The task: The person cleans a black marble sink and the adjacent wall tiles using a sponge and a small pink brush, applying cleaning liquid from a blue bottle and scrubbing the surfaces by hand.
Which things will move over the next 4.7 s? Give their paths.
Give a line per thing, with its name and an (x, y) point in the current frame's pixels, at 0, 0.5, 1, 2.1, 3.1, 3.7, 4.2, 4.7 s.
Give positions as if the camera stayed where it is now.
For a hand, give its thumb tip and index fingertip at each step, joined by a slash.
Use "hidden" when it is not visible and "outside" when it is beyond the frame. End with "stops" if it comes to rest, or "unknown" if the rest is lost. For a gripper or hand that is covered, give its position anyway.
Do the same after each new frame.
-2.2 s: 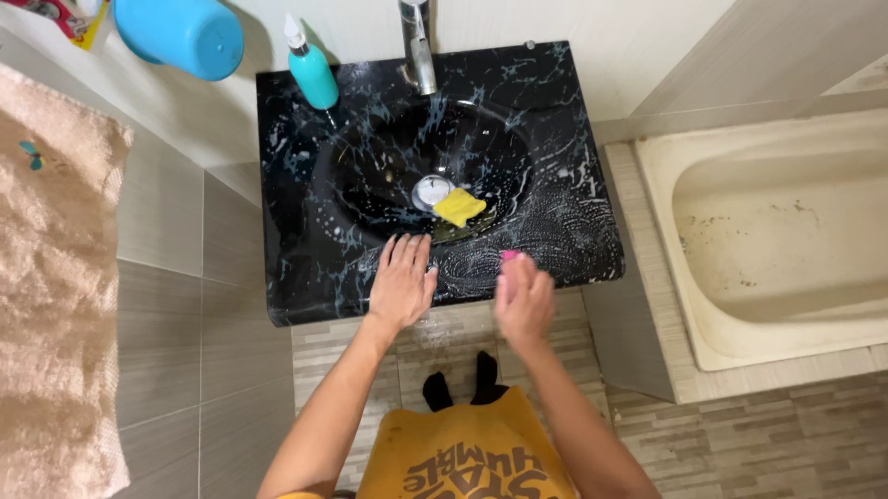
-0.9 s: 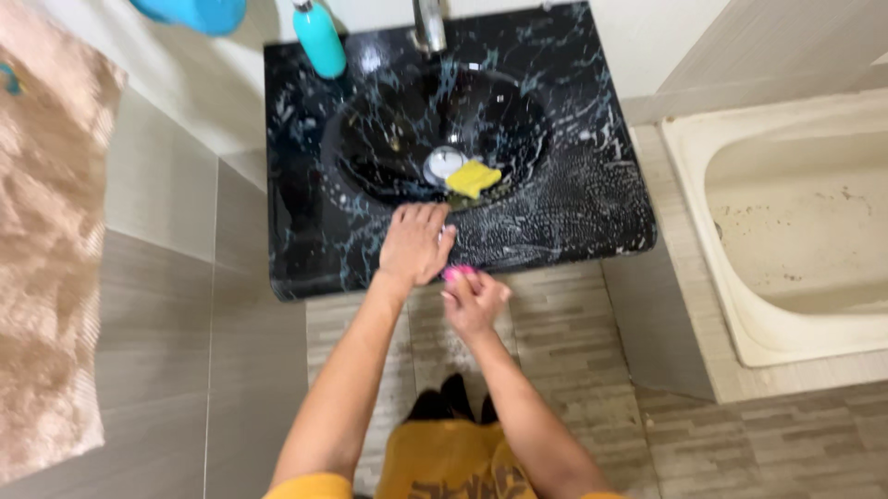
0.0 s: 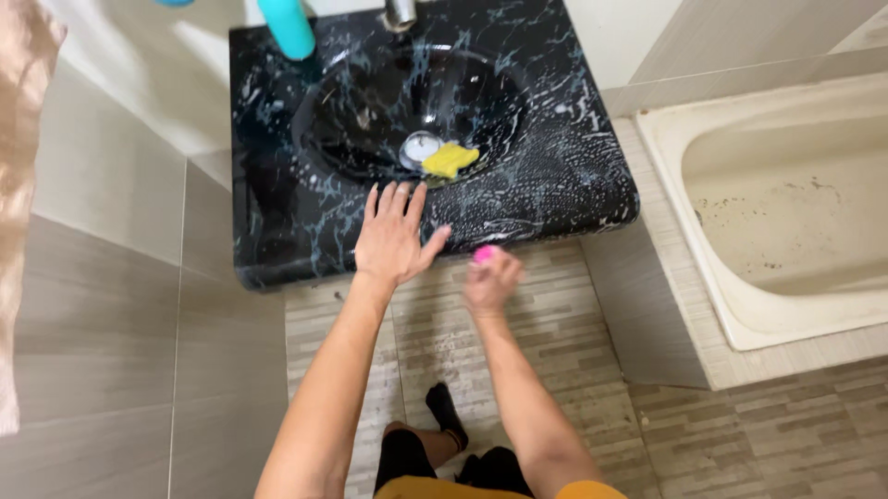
pink scrub brush: (484, 258) (487, 206) (513, 136) (580, 67) (580, 10) outside outside outside
left hand: (448, 228)/(419, 181) (457, 254)/(428, 166) (485, 236)/(447, 152) (542, 174)/(507, 124) (585, 116)/(535, 78) (597, 88)/(543, 57) (596, 69)/(538, 43) (597, 64)/(537, 35)
right hand: (479, 258)/(490, 249) (484, 213)/(495, 170) (503, 130)/(525, 112) (566, 71)/(583, 38) (571, 9)/outside outside outside outside

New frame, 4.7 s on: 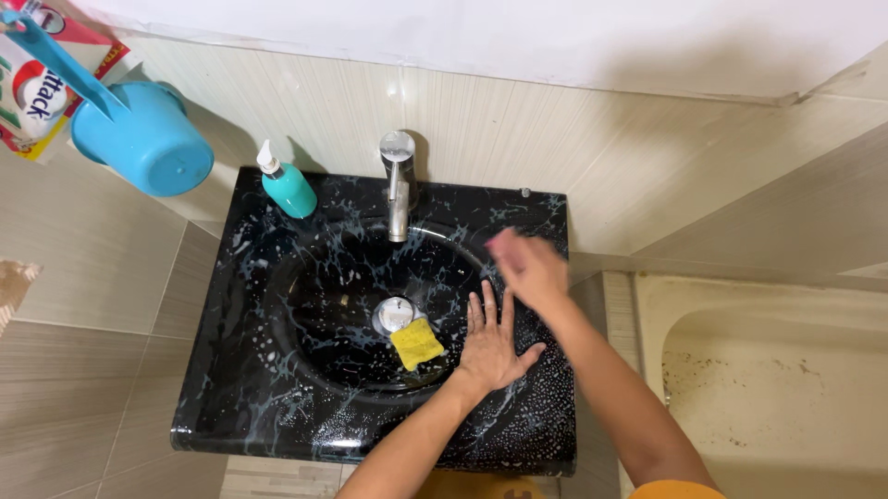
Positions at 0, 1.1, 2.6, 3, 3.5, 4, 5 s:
pink scrub brush: (505, 249) (453, 193) (449, 368) (449, 368) (459, 432) (426, 420) (321, 423)
left hand: (543, 345)/(503, 288) (442, 309)/(421, 269) (368, 481)/(346, 400) (371, 490)/(359, 402) (373, 495)/(360, 406) (361, 465)/(356, 415) (321, 435)/(325, 421)
right hand: (497, 254)/(510, 241) (443, 189)/(462, 176) (431, 372)/(454, 357) (431, 369)/(456, 368) (445, 449)/(462, 420) (414, 437)/(435, 409) (392, 413)/(392, 422)

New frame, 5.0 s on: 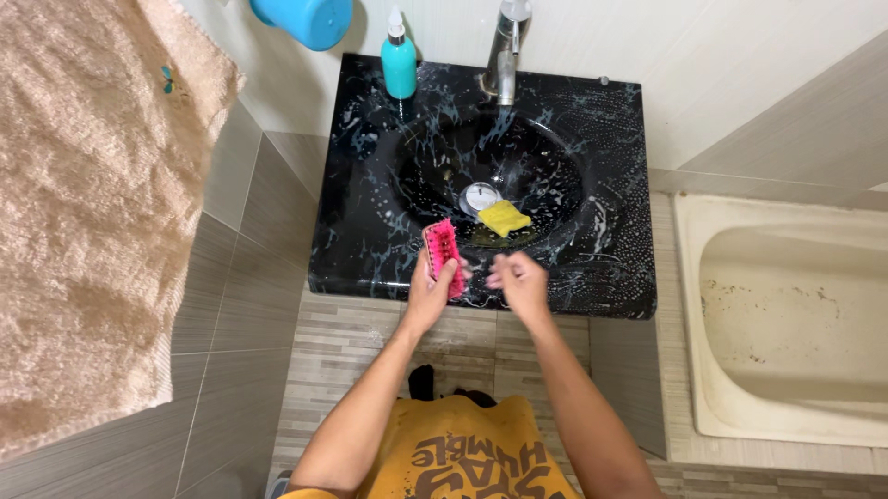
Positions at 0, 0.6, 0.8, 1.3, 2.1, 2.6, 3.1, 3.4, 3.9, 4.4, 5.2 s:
pink scrub brush: (444, 258) (428, 260) (419, 249) (399, 220) (379, 214) stops
yellow sponge: (504, 218) (498, 216) (491, 215) (499, 219) (499, 219) (499, 219) (499, 219) (499, 219) (499, 219) (499, 219) (489, 256)
turquoise pump bottle: (398, 65) (398, 65) (398, 65) (398, 65) (423, 136) (453, 226) (371, 260) (355, 265) (345, 264) (341, 261) (407, 277)
left hand: (452, 259)/(452, 251) (429, 247)/(429, 233) (415, 230)/(416, 217) (364, 195)/(400, 189) (384, 199)/(343, 173) (379, 209)/(360, 185) (390, 260)/(351, 238) (377, 281)/(346, 249) (368, 281)/(348, 254) (365, 276)/(346, 248) (423, 292)/(417, 256)
right hand: (498, 261)/(497, 270) (489, 232)/(513, 204) (484, 227)/(492, 205) (396, 68)/(409, 19) (402, 131)/(417, 100) (441, 239)/(437, 206) (402, 289)/(382, 228) (347, 263)/(357, 214) (325, 247)/(347, 206) (332, 240)/(348, 201) (475, 242)/(480, 244)

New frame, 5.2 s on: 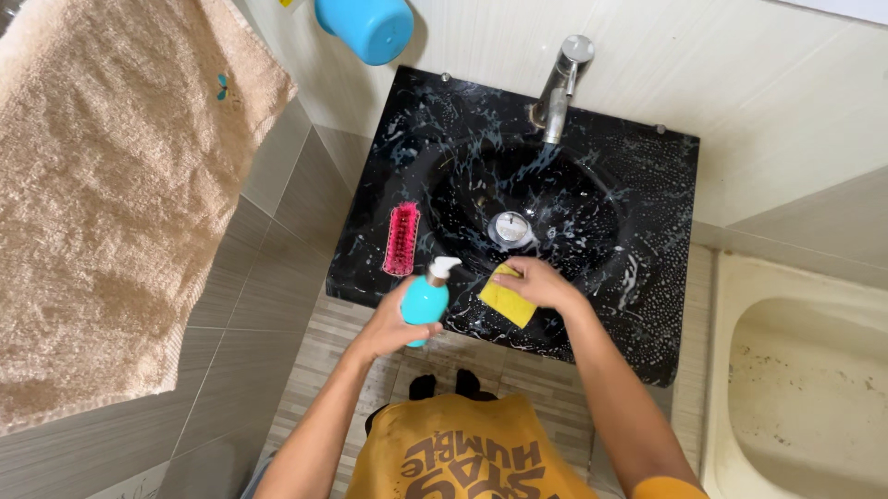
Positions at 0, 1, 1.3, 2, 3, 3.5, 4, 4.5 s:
yellow sponge: (509, 295) (485, 300) (485, 300) (485, 300) (477, 292) (543, 238) (555, 171) (542, 154)
turquoise pump bottle: (423, 305) (500, 340) (511, 336) (514, 352) (450, 218) (441, 96) (443, 88) (443, 88)
left hand: (436, 328)/(436, 290) (504, 369)/(489, 312) (524, 366)/(495, 307) (534, 374)/(490, 327) (476, 236)/(440, 201) (467, 105)/(437, 67) (485, 107)/(464, 90) (572, 76)/(595, 53)
right hand: (497, 280)/(502, 281) (530, 315)/(499, 315) (538, 299)/(507, 307) (513, 303)/(498, 327) (471, 313)/(486, 266) (538, 251)/(540, 216) (581, 153)/(554, 147) (574, 135)/(533, 132)

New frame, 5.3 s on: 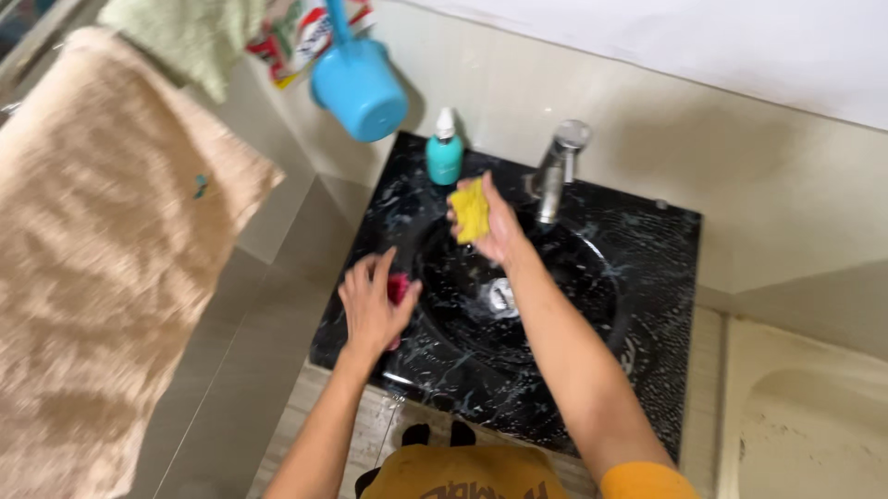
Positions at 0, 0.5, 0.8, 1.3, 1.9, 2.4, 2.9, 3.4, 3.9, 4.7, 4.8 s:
pink scrub brush: (397, 294) (399, 326) (399, 326) (404, 355) (458, 345) (404, 356) (361, 353) (403, 362) (517, 375) (581, 385) (579, 385)
yellow sponge: (469, 211) (415, 177) (382, 231) (362, 228) (369, 281) (408, 317) (330, 325) (360, 314) (415, 340) (502, 188) (515, 179)
left hand: (420, 286)/(398, 252) (391, 302)/(370, 275) (387, 245)/(385, 222) (373, 225)/(373, 223) (369, 270)/(373, 289) (408, 308)/(406, 325) (318, 319)/(325, 313) (353, 329)/(352, 303) (416, 342)/(405, 338) (505, 190)/(503, 176) (518, 182)/(513, 173)
right hand: (492, 176)/(464, 192) (407, 130)/(410, 166) (381, 198)/(368, 225) (413, 375)/(417, 341) (451, 339)/(460, 312) (411, 317)/(393, 309) (353, 365)/(357, 330) (398, 376)/(407, 340) (502, 385)/(521, 355) (564, 386)/(595, 363) (566, 385)/(596, 362)

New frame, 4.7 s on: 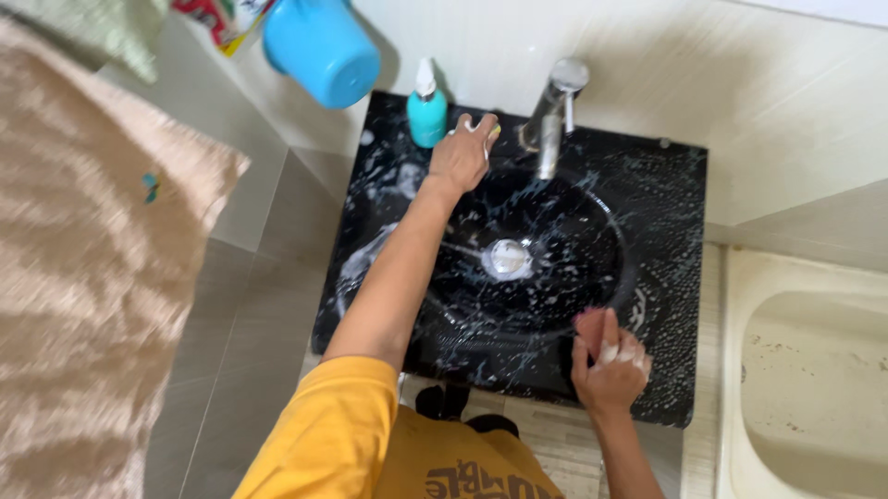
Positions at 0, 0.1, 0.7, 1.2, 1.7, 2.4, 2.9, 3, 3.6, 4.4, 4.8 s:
pink scrub brush: (595, 334) (593, 334) (591, 337) (549, 316) (441, 290) (497, 271) stops
yellow sponge: (490, 133) (503, 121) (507, 120) (500, 118) (500, 118) (500, 118) (487, 141) (476, 178) (691, 178) (674, 179) (666, 178)
turquoise pump bottle: (426, 116) (426, 116) (426, 116) (426, 116) (426, 116) (426, 116) (426, 116) (433, 109) (583, 199) (628, 138) (628, 138)
left hand: (494, 134)/(490, 118) (507, 123)/(500, 113) (520, 154)/(518, 110) (426, 233)/(419, 196) (395, 344)/(390, 293) (416, 232)/(394, 182) (458, 132)/(402, 81) (459, 124)/(411, 77) (599, 220)/(581, 171) (624, 180)/(599, 123) (506, 213)/(515, 169)
right hand: (579, 338)/(610, 310) (580, 337)/(611, 309) (583, 338)/(618, 309) (537, 327)/(557, 290) (425, 312)/(431, 274) (493, 187)/(489, 150) (491, 141)/(498, 126) (486, 178)/(490, 173) (679, 187)/(693, 168) (645, 180)/(680, 160) (587, 246)/(619, 216)

